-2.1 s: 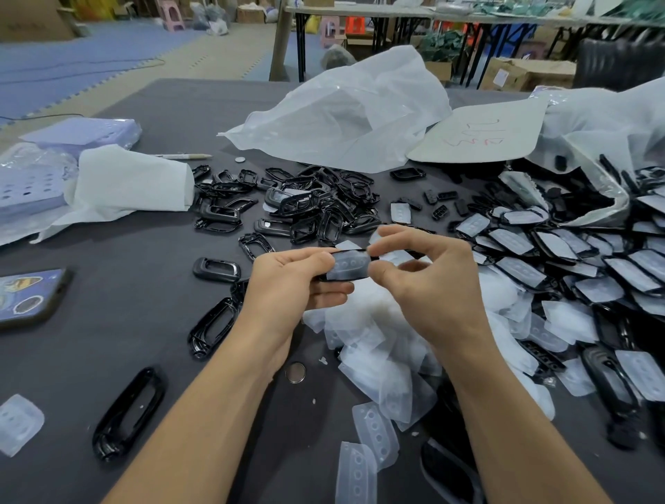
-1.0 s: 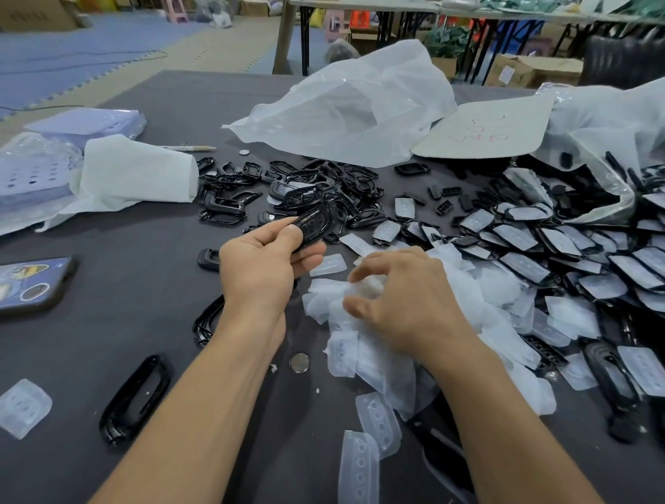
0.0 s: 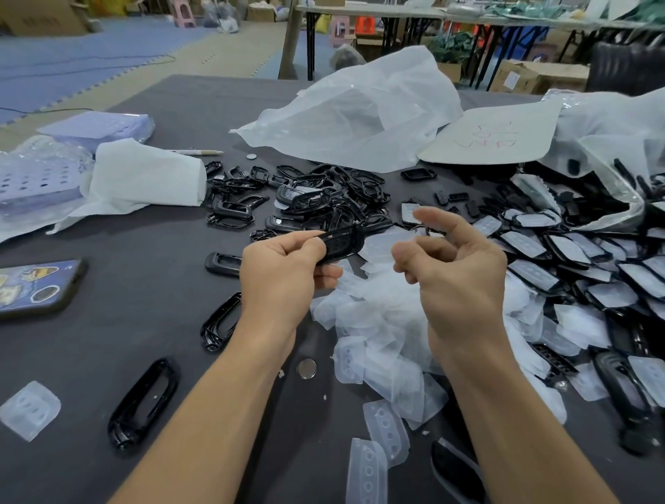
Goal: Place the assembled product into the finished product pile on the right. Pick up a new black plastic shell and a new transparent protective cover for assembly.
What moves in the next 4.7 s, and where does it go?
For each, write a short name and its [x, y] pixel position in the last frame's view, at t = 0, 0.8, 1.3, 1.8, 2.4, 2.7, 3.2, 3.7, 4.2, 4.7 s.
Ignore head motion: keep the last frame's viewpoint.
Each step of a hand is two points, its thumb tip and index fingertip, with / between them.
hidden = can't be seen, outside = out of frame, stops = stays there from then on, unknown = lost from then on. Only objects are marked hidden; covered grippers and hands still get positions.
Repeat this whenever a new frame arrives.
black plastic key shell: [338, 243] [348, 252] [351, 254] [353, 256] [366, 281] [365, 289] [367, 287] [370, 285] [369, 269] [372, 268]
translucent protective cover: [389, 247] [395, 250] [404, 246] [396, 245] [376, 266] [373, 276] [364, 279] [367, 278] [368, 264] [372, 266]
left hand: [315, 244]/[326, 238] [325, 250]/[338, 246] [327, 251]/[341, 247] [329, 254]/[344, 249] [353, 270]/[374, 265] [353, 274]/[381, 274] [345, 253]/[379, 270] [356, 290]/[380, 265] [354, 274]/[370, 251] [357, 266]/[372, 263]
right hand: [394, 249]/[408, 221] [376, 262]/[381, 244] [386, 258]/[381, 250] [388, 245]/[387, 245] [374, 260]/[369, 256] [371, 266]/[373, 264] [364, 270]/[370, 271] [364, 268]/[378, 265] [380, 264]/[380, 256] [384, 263]/[384, 256]

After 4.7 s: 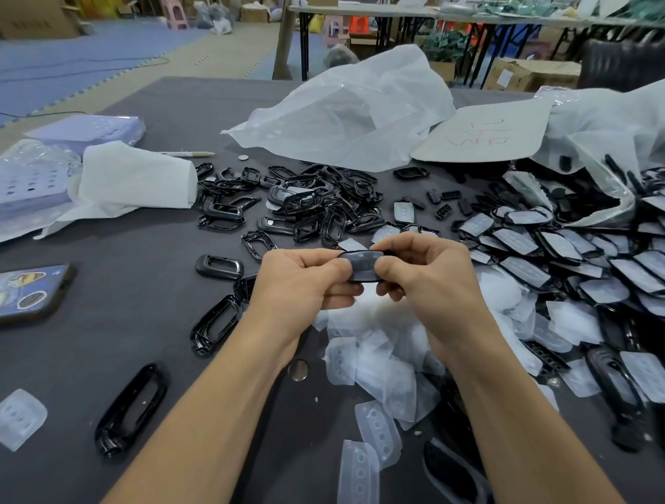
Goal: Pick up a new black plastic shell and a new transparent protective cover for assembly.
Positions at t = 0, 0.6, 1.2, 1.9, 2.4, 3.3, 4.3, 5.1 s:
black plastic key shell: [363, 267] [361, 272] [360, 265] [440, 244] [441, 228] stops
translucent protective cover: [363, 265] [361, 270] [360, 264] [439, 242] [441, 225] stops
black plastic key shell: hidden hidden hidden hidden [294, 262] [327, 247] [342, 230] [352, 249]
left hand: [348, 266]/[362, 262] [350, 257]/[364, 262] [338, 252]/[354, 255] [328, 241]/[332, 235] [292, 267]/[294, 245] [314, 246]/[318, 238] [327, 254]/[329, 229] [332, 259]/[341, 237]
right hand: [374, 262]/[374, 256] [367, 256]/[366, 266] [369, 270]/[357, 251] [442, 259]/[441, 226] [374, 231]/[358, 219] [428, 206]/[429, 194] [373, 246]/[373, 236] [371, 239]/[373, 248]

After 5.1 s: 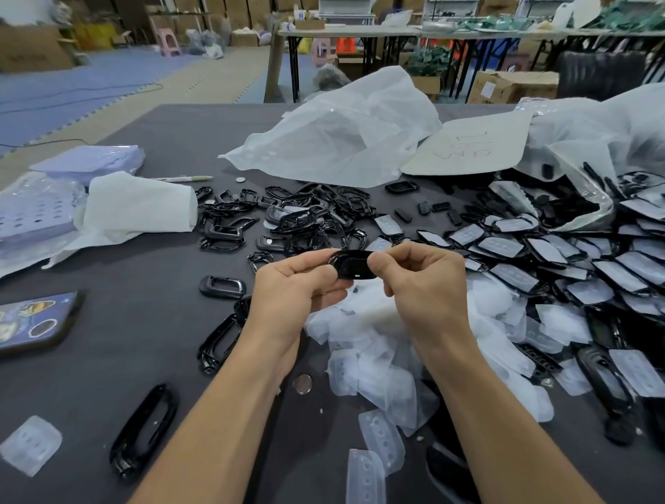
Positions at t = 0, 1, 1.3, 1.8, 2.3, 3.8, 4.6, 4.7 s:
black plastic key shell: [351, 264] [340, 254] [343, 258] [341, 257] [343, 261] [344, 268] [349, 285] [347, 285]
small black button insert: [359, 266] [372, 256] [355, 263] [353, 265] [359, 271] [353, 270] [354, 282] [353, 283]
left hand: [333, 274]/[340, 253] [328, 263]/[326, 252] [339, 270]/[331, 251] [341, 267]/[328, 250] [338, 261]/[329, 255] [351, 284]/[362, 283] [343, 285]/[351, 296] [345, 284]/[353, 278]
right hand: [369, 254]/[371, 263] [376, 267]/[364, 252] [365, 265]/[372, 257] [352, 270]/[361, 259] [364, 265]/[373, 262] [362, 269]/[362, 272] [361, 271]/[365, 281] [360, 271]/[364, 280]

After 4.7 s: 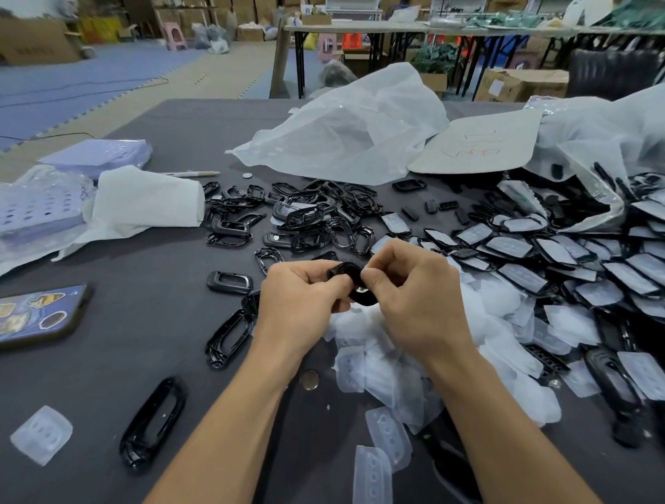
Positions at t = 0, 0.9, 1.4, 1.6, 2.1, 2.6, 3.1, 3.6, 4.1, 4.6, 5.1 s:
black plastic key shell: [353, 283] [360, 289] [346, 285] [347, 286] [350, 279] [315, 267] [319, 266] [319, 267] [339, 286] [335, 283] [337, 273]
small black button insert: [359, 281] [360, 290] [348, 287] [348, 287] [351, 279] [317, 267] [321, 266] [322, 268] [341, 287] hidden hidden
translucent protective cover: hidden hidden hidden hidden hidden hidden [364, 323] [383, 265] [361, 268] [332, 274] [343, 292]
left hand: [351, 281]/[358, 276] [352, 276]/[351, 256] [335, 278]/[339, 257] [336, 279]/[339, 260] [339, 277]/[340, 265] [304, 263]/[301, 251] [308, 262]/[306, 250] [308, 262]/[309, 252] [327, 279]/[333, 267] [330, 274]/[334, 265] [346, 275]/[347, 259]
right hand: [366, 270]/[370, 279] [356, 285]/[369, 273] [362, 283]/[359, 278] [360, 284]/[358, 274] [365, 282]/[358, 268] [344, 326]/[339, 313] [343, 335]/[350, 324] [396, 252]/[387, 261] [366, 257]/[364, 266] [333, 275]/[330, 277] [342, 281]/[344, 275]

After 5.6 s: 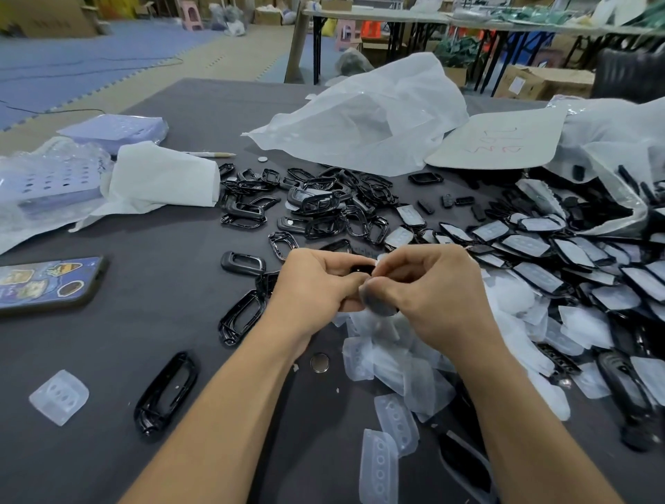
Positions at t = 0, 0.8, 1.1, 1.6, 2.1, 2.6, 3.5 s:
black plastic key shell: [372, 288] [372, 284] [375, 287] [376, 276] [369, 268] [368, 267] [370, 261]
translucent protective cover: [376, 297] [375, 291] [376, 290] [378, 277] [369, 267] [368, 266] [370, 260]
left hand: [369, 284]/[379, 270] [355, 290]/[374, 268] [360, 292]/[381, 270] [362, 286]/[377, 267] [358, 266]/[371, 262] [358, 258]/[369, 249] [352, 251]/[365, 243]
right hand: [364, 289]/[371, 283] [369, 275]/[363, 272] [369, 275]/[369, 274] [378, 247]/[380, 264] [375, 269]/[375, 267] [379, 268]/[377, 263] [379, 262]/[372, 254]

